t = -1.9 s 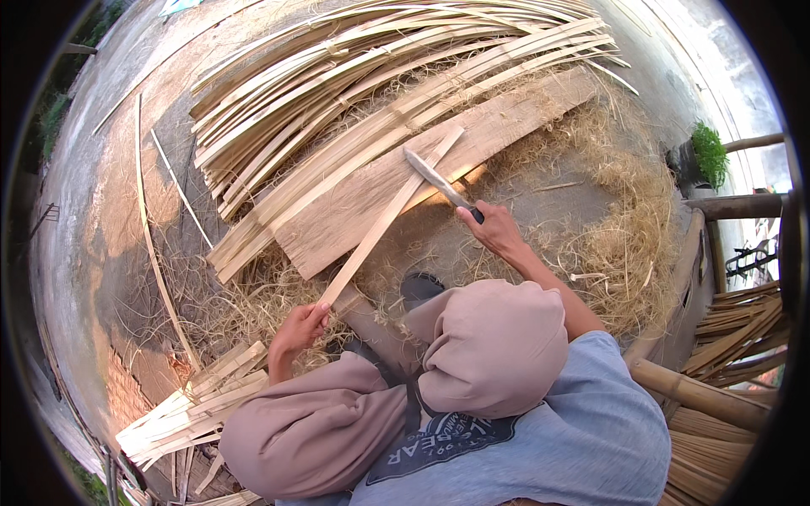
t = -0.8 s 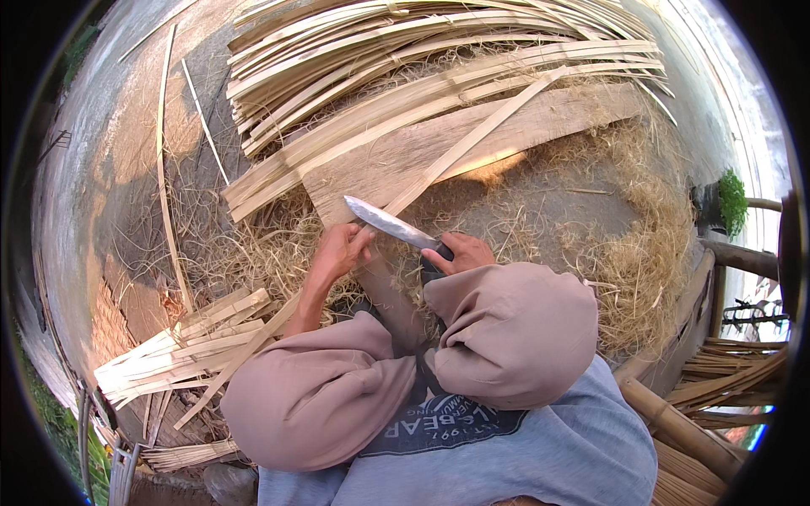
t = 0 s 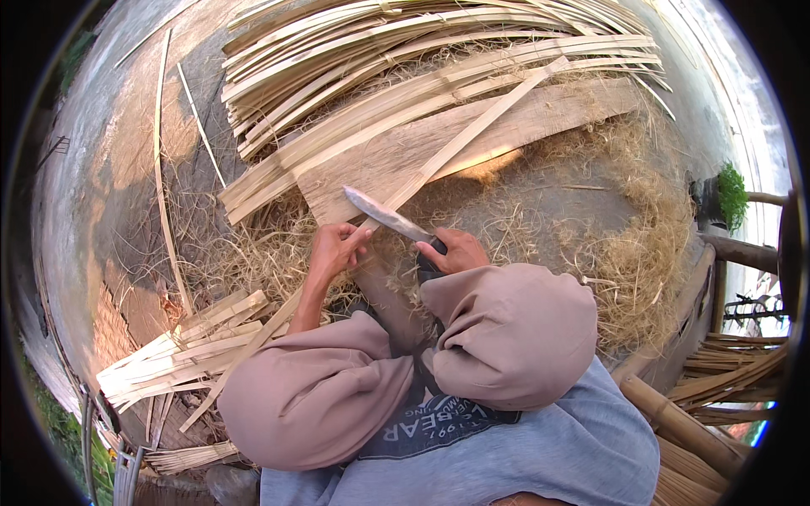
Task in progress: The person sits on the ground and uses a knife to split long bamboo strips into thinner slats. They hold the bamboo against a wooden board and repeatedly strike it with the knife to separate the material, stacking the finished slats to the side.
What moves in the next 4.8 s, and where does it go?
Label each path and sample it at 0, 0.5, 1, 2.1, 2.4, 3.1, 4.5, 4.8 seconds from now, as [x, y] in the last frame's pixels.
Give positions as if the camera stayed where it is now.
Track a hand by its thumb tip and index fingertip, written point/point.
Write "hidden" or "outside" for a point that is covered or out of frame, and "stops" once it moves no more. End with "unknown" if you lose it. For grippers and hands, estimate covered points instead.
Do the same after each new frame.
black-handled knife: [402, 225] [420, 200] [416, 206] [405, 228] [499, 136] [455, 154] [436, 193] [525, 147]
wide flat bamboo strip: [389, 207] [389, 204] [388, 206] [380, 203] [379, 202] [381, 213] [386, 216] [377, 220]
left hand: [369, 229]/[363, 240] [374, 224]/[368, 238] [373, 221]/[367, 236] [355, 235]/[355, 226] [363, 228]/[361, 216] [351, 250]/[352, 255] [361, 233]/[354, 266] [346, 241]/[339, 274]
right hand: [431, 226]/[453, 229] [447, 209]/[468, 219] [439, 213]/[460, 218] [432, 243]/[456, 238] [506, 162]/[520, 175] [470, 179]/[485, 196] [459, 211]/[478, 221] [508, 163]/[516, 190]

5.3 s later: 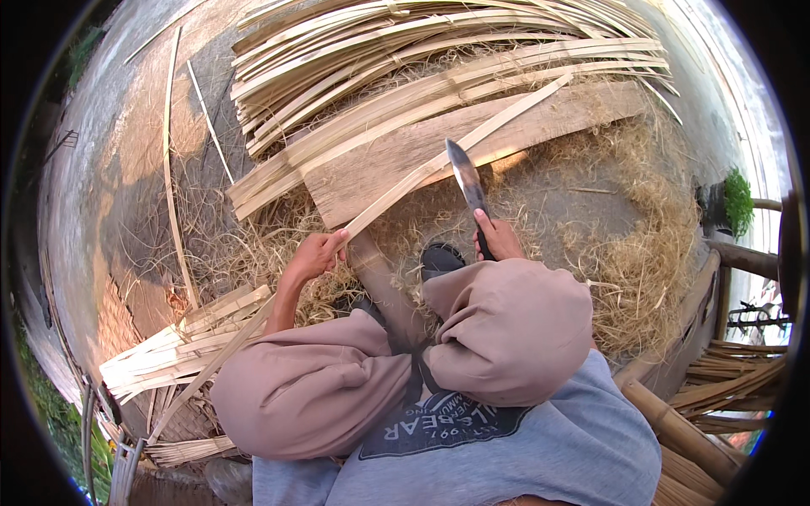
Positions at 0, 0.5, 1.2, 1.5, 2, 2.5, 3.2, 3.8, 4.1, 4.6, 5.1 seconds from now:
black-handled knife: [473, 194] [473, 196] [532, 185] stops
wide flat bamboo strip: [370, 215] [362, 220] [252, 266] [230, 285] [222, 297] [235, 298] [326, 244] [199, 357] [204, 358] [197, 377] [200, 351]
left hand: [346, 230]/[339, 262] [344, 232]/[338, 264] [235, 274]/[222, 264] [275, 266]/[256, 259] [214, 303]/[220, 296] [316, 246]/[302, 245] [242, 288]/[261, 290] [219, 310]/[210, 301] [228, 321]/[247, 311] [270, 308]/[280, 302] [249, 378]/[240, 387]
right hand: [478, 211]/[475, 236] [475, 219]/[468, 245] [384, 197]/[408, 167] [370, 208]/[395, 178] [380, 214]/[404, 188] [376, 222]/[397, 194] [367, 233]/[390, 208] [464, 211]/[456, 187] [381, 253]/[384, 245] [351, 266]/[358, 253] [371, 213]/[376, 220]

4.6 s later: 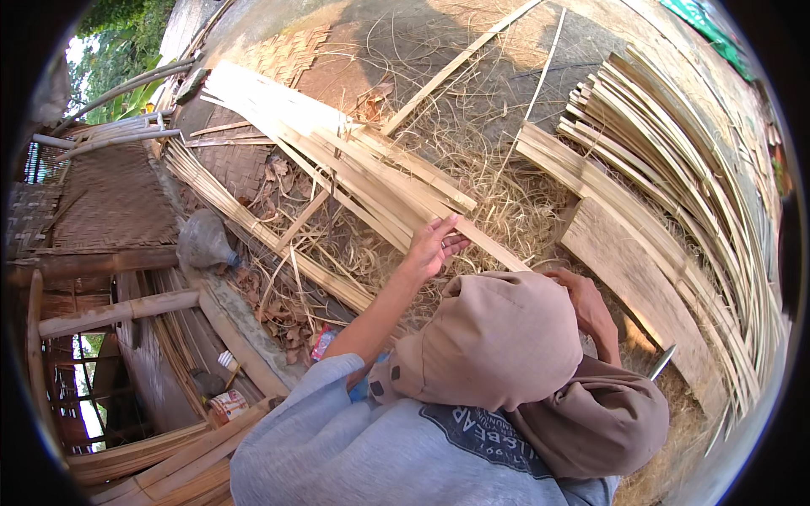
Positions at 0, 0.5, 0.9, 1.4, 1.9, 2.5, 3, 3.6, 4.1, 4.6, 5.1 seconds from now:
black-handled knife: [662, 363] [662, 363] [662, 363] [643, 379] [651, 385] [664, 321] [671, 342] [684, 382] [666, 332] [660, 324] [620, 322]
wide flat bamboo strip: [405, 190] [464, 194] stops
narrow bamboo strip: hidden hidden hidden [673, 252] [689, 269] [666, 308] [659, 297] [624, 310] [657, 308] [648, 303] [636, 302]
left hand: [450, 215]/[455, 220] [337, 216]/[319, 210] [329, 198]/[318, 190] [561, 168]/[557, 158] [599, 160]/[592, 152] [542, 262]/[523, 267] [523, 252]/[505, 258] [464, 235]/[445, 239] [535, 252]/[518, 247] [523, 245]/[501, 237] [514, 237]/[486, 238]
right hand: [546, 278]/[548, 275] [595, 273]/[582, 276] [647, 349]/[652, 350] [617, 388]/[631, 395] [619, 388]/[622, 393] [630, 330]/[623, 344] [638, 343]/[625, 360] [663, 367]/[646, 381] [624, 334]/[615, 352] [631, 335]/[619, 351] [615, 339]/[607, 358]

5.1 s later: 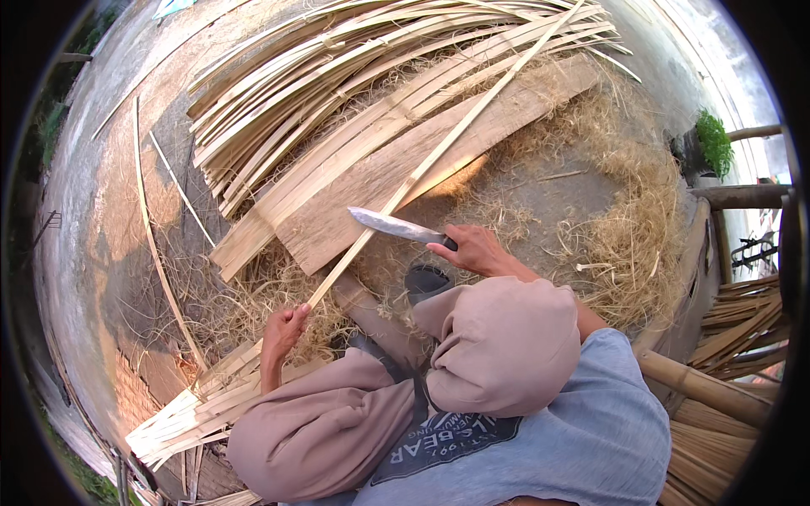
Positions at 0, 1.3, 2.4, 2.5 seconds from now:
black-handled knife: [409, 230] [466, 145] [459, 149] [493, 131]
narrow bamboo strip: [420, 172] [415, 174] [401, 187] [406, 186]
left hand: [305, 306]/[301, 329] [287, 352]/[281, 361] [270, 353]/[266, 342] [264, 359]/[260, 348]
right hand: [446, 215]/[469, 223] [468, 175]/[488, 195] [478, 171]/[495, 186] [493, 154]/[508, 173]

